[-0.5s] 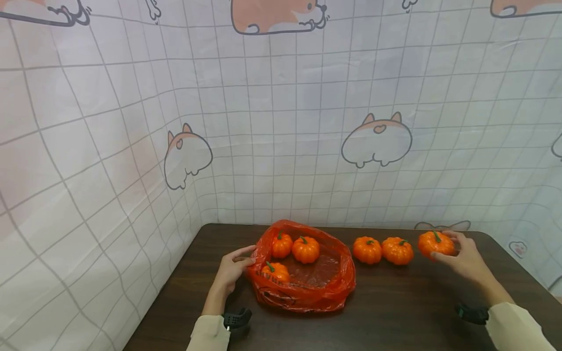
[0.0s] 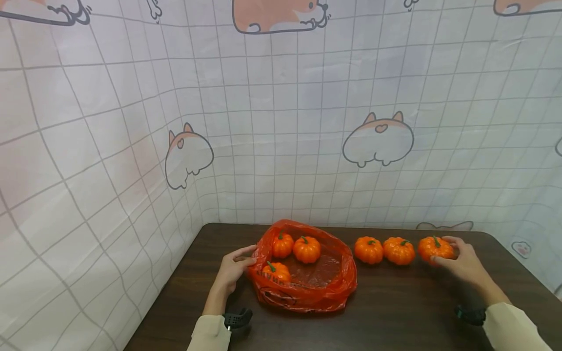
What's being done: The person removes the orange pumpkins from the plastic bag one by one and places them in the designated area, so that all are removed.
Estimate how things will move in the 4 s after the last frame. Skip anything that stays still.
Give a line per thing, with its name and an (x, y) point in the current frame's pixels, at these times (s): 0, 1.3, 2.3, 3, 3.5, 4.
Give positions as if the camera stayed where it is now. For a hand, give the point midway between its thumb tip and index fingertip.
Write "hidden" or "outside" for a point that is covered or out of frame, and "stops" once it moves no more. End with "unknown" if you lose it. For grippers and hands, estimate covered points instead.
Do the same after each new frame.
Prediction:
right hand: (432, 244) (425, 245) (430, 241) (383, 223) (324, 236) (296, 247)

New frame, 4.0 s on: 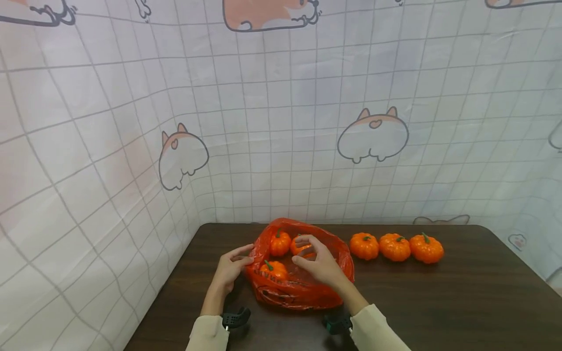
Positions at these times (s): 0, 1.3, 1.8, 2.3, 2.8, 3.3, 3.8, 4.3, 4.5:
small orange pumpkin: (272, 274) (271, 272) (271, 272) (275, 269) (281, 264) (288, 252) (293, 249) (302, 247) (304, 247)
right hand: (292, 246) (275, 262) (276, 263) (278, 262) (284, 256) (292, 245) (296, 243) (305, 240) (309, 241)

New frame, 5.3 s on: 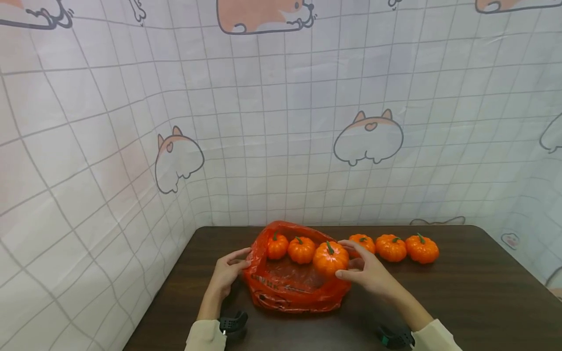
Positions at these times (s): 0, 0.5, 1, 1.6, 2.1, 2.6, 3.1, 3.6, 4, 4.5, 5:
small orange pumpkin: (331, 259) (350, 261) (366, 259) (375, 257) (380, 257) (387, 257) (389, 258) (390, 265) (388, 271) stops
right hand: (333, 253) (353, 255) (370, 254) (378, 250) (382, 250) (388, 250) (391, 251) (391, 259) (388, 265) stops

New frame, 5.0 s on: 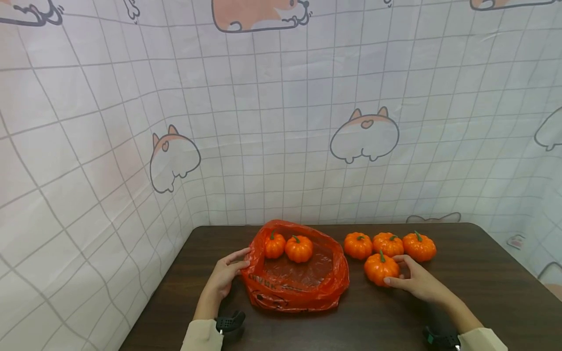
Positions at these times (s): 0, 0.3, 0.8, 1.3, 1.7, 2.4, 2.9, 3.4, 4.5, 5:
right hand: (384, 265) (383, 265) (383, 265) (382, 264) (382, 264) (386, 260) (347, 253) (304, 249) (297, 245) (298, 250)

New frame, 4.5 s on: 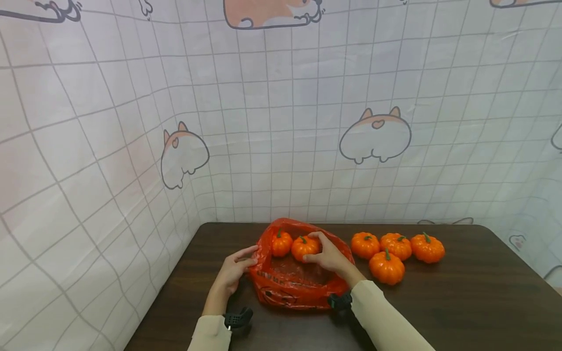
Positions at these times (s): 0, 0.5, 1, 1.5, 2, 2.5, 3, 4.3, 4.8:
small orange pumpkin: (306, 250) (307, 254) (308, 254) (315, 258) (322, 263) (329, 261) (336, 255) (380, 238) (398, 234)
right hand: (304, 243) (305, 248) (308, 248) (315, 253) (323, 258) (328, 255) (335, 250) (381, 232) (398, 227)

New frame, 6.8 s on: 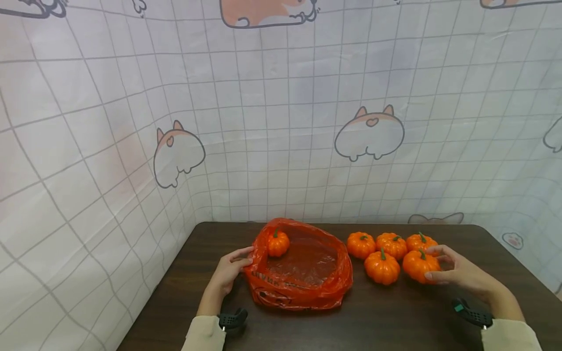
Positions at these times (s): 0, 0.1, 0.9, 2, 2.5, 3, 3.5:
right hand: (419, 259) (419, 261) (418, 265) (417, 262) (418, 262) (417, 244) (386, 235)

